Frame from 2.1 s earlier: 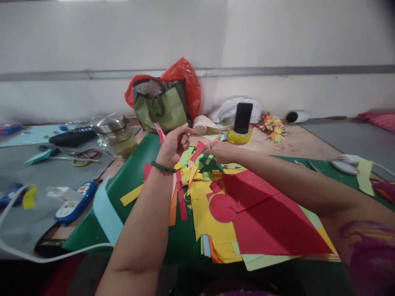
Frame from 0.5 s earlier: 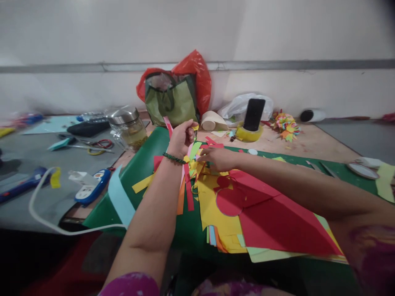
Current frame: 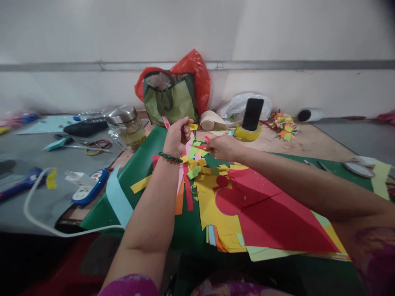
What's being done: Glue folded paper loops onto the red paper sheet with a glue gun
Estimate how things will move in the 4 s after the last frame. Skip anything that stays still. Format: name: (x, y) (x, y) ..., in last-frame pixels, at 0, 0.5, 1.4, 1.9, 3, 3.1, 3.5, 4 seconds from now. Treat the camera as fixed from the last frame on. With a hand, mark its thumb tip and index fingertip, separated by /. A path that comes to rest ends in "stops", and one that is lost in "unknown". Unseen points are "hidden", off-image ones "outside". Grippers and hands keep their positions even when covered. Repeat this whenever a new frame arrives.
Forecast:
left hand: (189, 116)/(190, 122) (199, 119)/(200, 124) (223, 162)/(226, 161) (211, 151)/(215, 153) (196, 147)/(202, 145) (195, 148)/(201, 148) (195, 147)/(195, 147) (194, 144)/(197, 141)
right hand: (210, 151)/(208, 153) (233, 167)/(220, 169) (262, 159)/(251, 164) (236, 141)/(234, 143) (238, 147)/(230, 147) (234, 146)/(227, 146) (220, 151)/(220, 152) (225, 145)/(225, 148)

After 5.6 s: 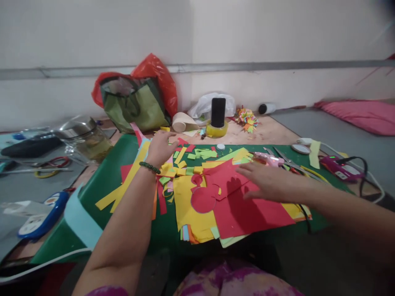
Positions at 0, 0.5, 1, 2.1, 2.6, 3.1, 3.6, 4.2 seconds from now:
left hand: (177, 141)/(176, 135) (202, 176)/(198, 154) (216, 169)/(213, 160) (189, 172)/(190, 170) (178, 155)/(182, 156) (180, 151)/(179, 154) (174, 156)/(178, 156) (159, 153)/(162, 153)

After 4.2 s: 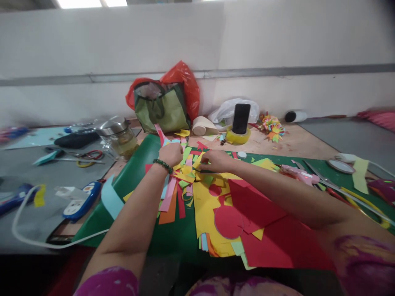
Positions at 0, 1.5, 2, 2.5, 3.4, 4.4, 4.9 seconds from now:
short yellow paper strip: (199, 160) (224, 132) (234, 143) (234, 143) hidden hidden hidden
left hand: (180, 154)/(182, 155) (188, 152)/(189, 153) (197, 161)/(197, 162) (195, 149)/(192, 149) (185, 132)/(187, 136) (180, 130)/(177, 131) (182, 130)/(178, 131)
right hand: (199, 168)/(203, 164) (228, 135)/(227, 135) (240, 145)/(239, 140) (235, 148)/(235, 142) (198, 130)/(196, 134) (198, 146)/(199, 143) (201, 152)/(203, 148)

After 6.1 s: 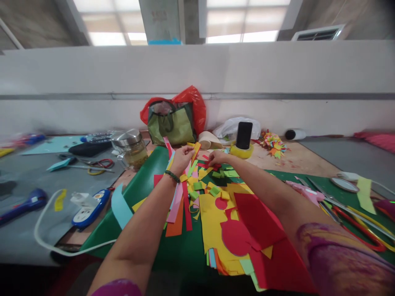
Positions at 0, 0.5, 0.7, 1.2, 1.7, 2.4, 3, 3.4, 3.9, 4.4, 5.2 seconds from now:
small green paper strip: hidden hidden hidden hidden hidden hidden hidden (224, 175) (243, 150) (284, 213) (259, 193)
orange paper strip: (196, 150) (212, 158) (218, 163) (234, 166) (251, 177) hidden hidden hidden hidden hidden hidden
short red paper strip: (206, 158) (218, 158) (221, 161) (242, 164) (255, 176) hidden hidden hidden hidden hidden hidden
left hand: (197, 150)/(195, 150) (212, 160)/(212, 159) (224, 163)/(223, 163) (208, 164)/(206, 164) (198, 181)/(196, 177) (195, 154)/(195, 156) (193, 153)/(193, 155) (220, 161)/(220, 172) (244, 159)/(244, 162) (276, 212)/(278, 207) (260, 190)/(259, 191)
right hand: (205, 162)/(206, 160) (222, 157)/(222, 155) (223, 163)/(223, 160) (243, 167)/(243, 163) (254, 168)/(255, 167) (197, 185)/(198, 188) (199, 182)/(199, 184) (226, 177)/(233, 180) (265, 163)/(263, 170) (296, 220)/(290, 224) (268, 200)/(263, 202)

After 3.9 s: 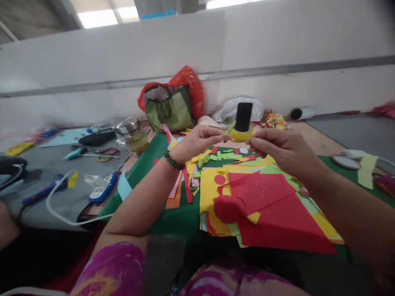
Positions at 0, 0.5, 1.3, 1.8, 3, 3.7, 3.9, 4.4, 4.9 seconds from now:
small green paper strip: (230, 128) (269, 186) (249, 171) (251, 169) (253, 173) (255, 172) (256, 173) stops
left hand: (229, 138)/(231, 141) (262, 186)/(266, 182) (249, 168)/(249, 169) (254, 171)/(253, 174) (249, 178)/(254, 174) (259, 175)/(252, 177) (260, 174)/(251, 178) (264, 178)/(253, 180) (264, 174)/(256, 180)
right hand: (247, 139)/(248, 147) (276, 191)/(274, 196) (256, 176)/(252, 178) (252, 173)/(254, 182) (255, 176)/(256, 177) (255, 175)/(251, 177) (254, 175)/(251, 177) (257, 175)/(256, 178) (260, 173)/(259, 177)

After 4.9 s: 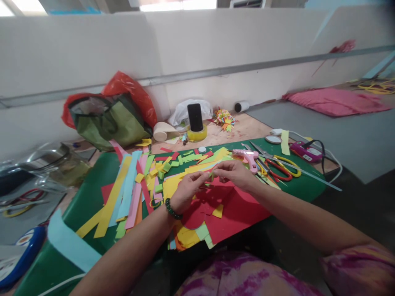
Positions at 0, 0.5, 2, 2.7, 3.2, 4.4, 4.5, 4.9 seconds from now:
small green paper strip: (210, 173) (213, 174) (212, 178) (216, 183) (217, 183) (214, 195) (213, 195) (213, 187)
left hand: (214, 173)/(211, 179) (215, 178)/(214, 181) (220, 188)/(219, 189) (217, 186)/(215, 191) (221, 184)/(220, 187) (213, 188)/(212, 193) (213, 188)/(212, 191) (214, 188)/(212, 188)
right hand: (211, 172)/(213, 175) (214, 170)/(216, 173) (213, 172)/(215, 175) (220, 181)/(215, 181) (218, 180)/(220, 175) (256, 162)/(265, 170) (250, 162)/(262, 169) (256, 155)/(261, 162)

